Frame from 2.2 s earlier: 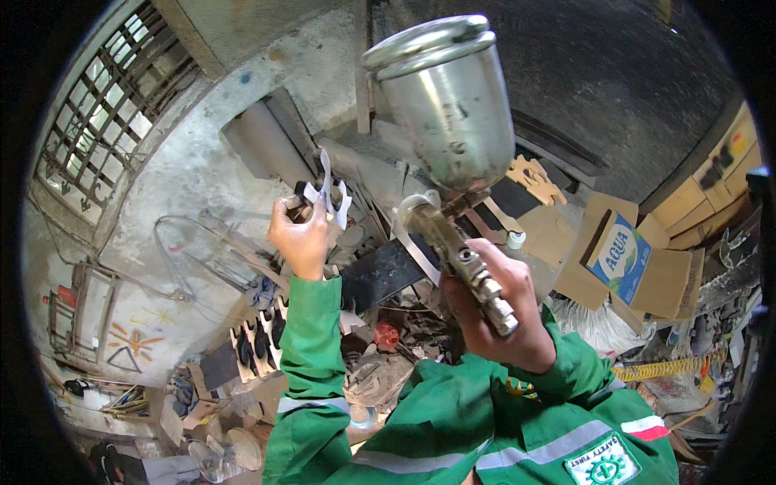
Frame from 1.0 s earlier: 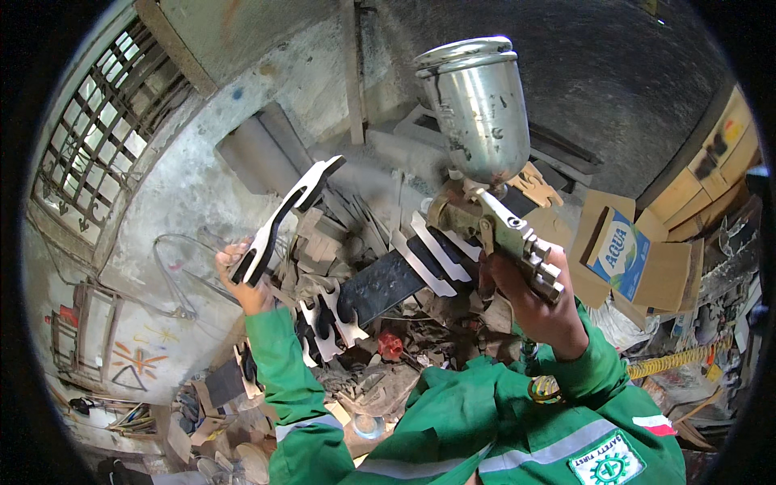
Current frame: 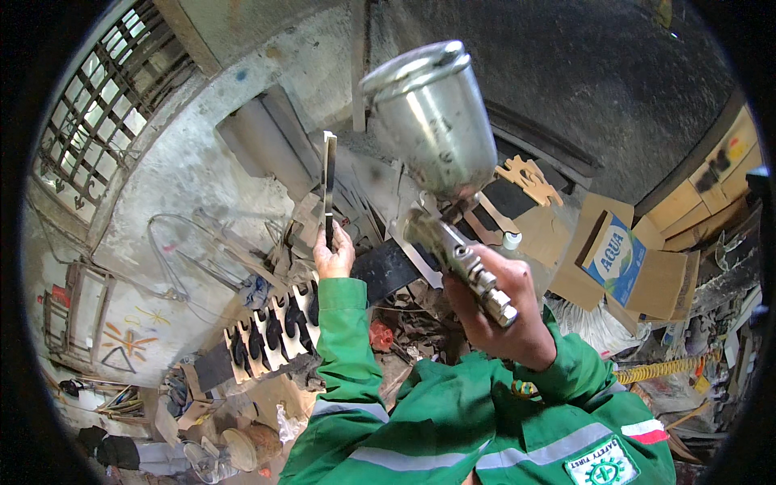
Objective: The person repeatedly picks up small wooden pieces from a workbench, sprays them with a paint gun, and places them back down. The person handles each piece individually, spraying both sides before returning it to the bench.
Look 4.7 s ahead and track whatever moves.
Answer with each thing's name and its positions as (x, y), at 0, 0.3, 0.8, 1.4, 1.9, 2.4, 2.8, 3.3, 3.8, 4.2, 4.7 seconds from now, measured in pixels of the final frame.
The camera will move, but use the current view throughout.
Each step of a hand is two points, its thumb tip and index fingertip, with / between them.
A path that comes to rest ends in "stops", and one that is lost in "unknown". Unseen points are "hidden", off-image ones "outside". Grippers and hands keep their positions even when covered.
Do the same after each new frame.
metal paint spray gun with cup: (449, 206) (514, 208) (558, 214) (562, 217) (600, 231) (683, 274) (683, 259) (652, 208) (517, 204) (500, 201) (482, 218)
forked wooden cutout piece: (329, 192) (325, 218) (360, 287) stops
forked wooden cutout piece: (523, 181) (523, 181) (523, 181) (523, 181) (523, 181) (523, 181) (523, 179) (420, 151) (355, 168) (338, 167) (342, 173)
left hand: (319, 225)/(327, 223) (296, 245)/(300, 241) (337, 264)/(329, 266) (339, 261)/(328, 265) (453, 247)/(456, 244) (522, 188)/(522, 190) (512, 193)/(504, 202) (369, 187)/(377, 184) (314, 198)/(321, 195) (299, 191)/(299, 187) (296, 189)/(298, 185)
right hand: (448, 288)/(453, 270) (499, 282)/(505, 254) (561, 264)/(545, 260) (562, 266)/(548, 263) (589, 275)/(578, 267) (672, 298)/(660, 294) (679, 285)/(667, 281) (650, 260)/(639, 245) (514, 265)/(514, 259) (493, 258)/(492, 258) (483, 283)/(481, 273)

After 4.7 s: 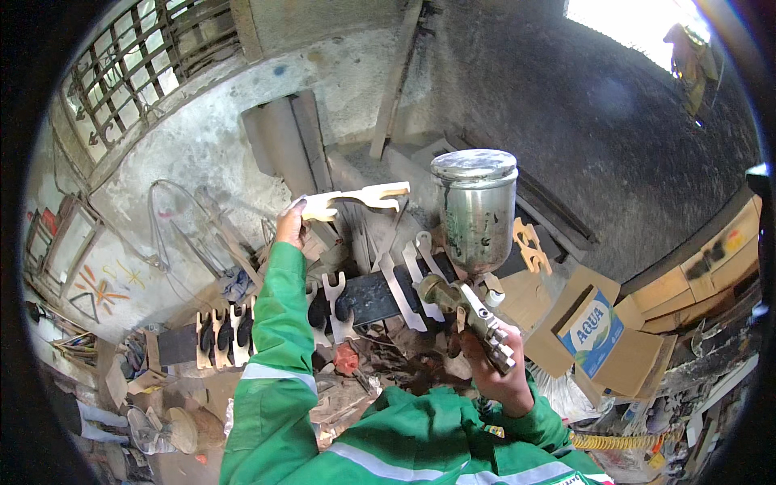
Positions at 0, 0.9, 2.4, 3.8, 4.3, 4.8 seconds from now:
metal paint spray gun with cup: (475, 279) (533, 277) (507, 266) (494, 276) (482, 272) (453, 272)
forked wooden cutout piece: (352, 199) (318, 192) (363, 219) (312, 183) (330, 193) (365, 202)
left hand: (303, 200)/(306, 196) (314, 233)/(322, 223) (322, 249)/(328, 234) (297, 203)/(291, 204) (315, 212)/(305, 213) (358, 206)/(343, 202)
right hand: (462, 340)/(462, 329) (507, 354)/(516, 334) (483, 323)/(484, 322) (467, 337)/(465, 326) (448, 339)/(457, 316) (427, 336)/(436, 319)

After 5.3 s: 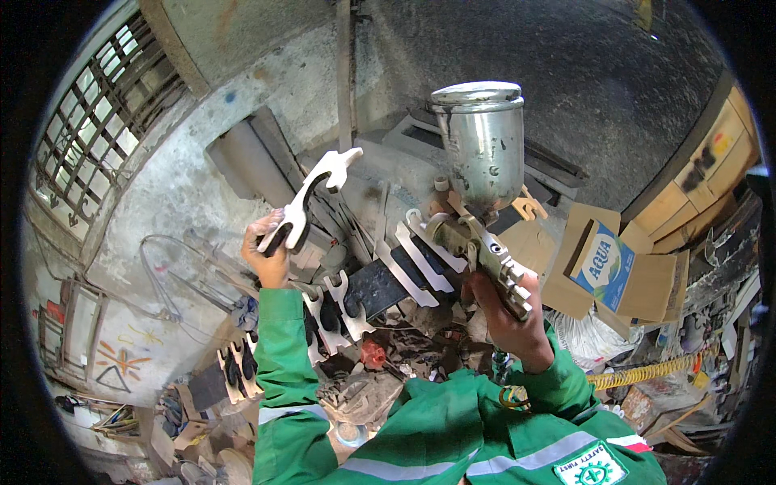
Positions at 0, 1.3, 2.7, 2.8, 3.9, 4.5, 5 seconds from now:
metal paint spray gun with cup: (484, 218) (446, 235) (573, 241) (573, 242) (609, 239) (612, 233) (658, 266)
forked wooden cutout piece: (308, 196) (322, 197) (374, 291) stops
left hand: (283, 224)/(273, 231) (312, 231)/(319, 231) (358, 271)/(350, 277) (355, 270)/(345, 276) (423, 307)/(420, 308) (440, 312)/(442, 315) (500, 179)/(483, 179)
right hand: (470, 280)/(472, 281) (442, 304)/(443, 300) (568, 279)/(555, 277) (567, 277)/(555, 275) (608, 274)/(594, 268) (614, 267)/(603, 263) (657, 288)/(643, 288)

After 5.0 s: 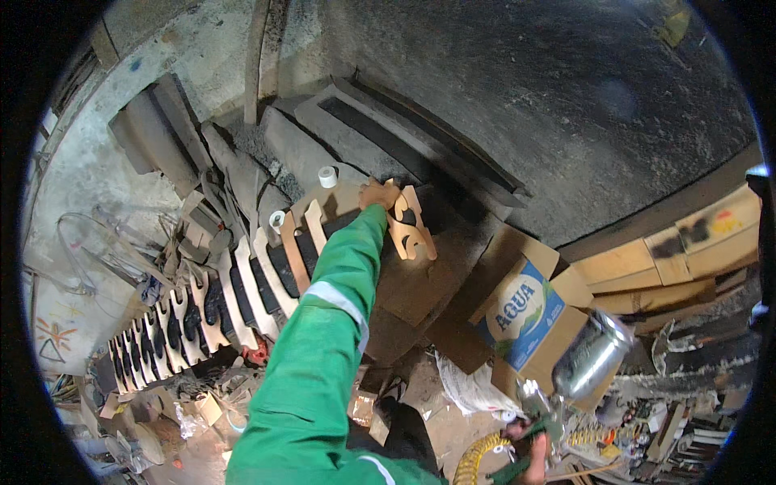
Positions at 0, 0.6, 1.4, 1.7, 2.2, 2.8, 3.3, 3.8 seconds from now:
metal paint spray gun with cup: (559, 398) (582, 397) (383, 379) (189, 403) (114, 373) (106, 343) (123, 384) (126, 389)
forked wooden cutout piece: (396, 226) (386, 217) (159, 358) (91, 279) (106, 229) (99, 221) (108, 245) (104, 254)
left hand: (393, 186)/(374, 181) (380, 175)/(375, 172) (159, 411)/(160, 395) (96, 301)/(99, 300) (108, 245)/(112, 242) (99, 237)/(106, 231) (96, 250)/(102, 251) (95, 253)/(102, 251)
right hand: (539, 432)/(521, 419) (568, 429)/(553, 414) (401, 440)/(389, 406) (222, 467)/(220, 441) (138, 424)/(146, 424) (133, 412)/(133, 399) (151, 445)/(153, 430) (162, 456)/(152, 432)

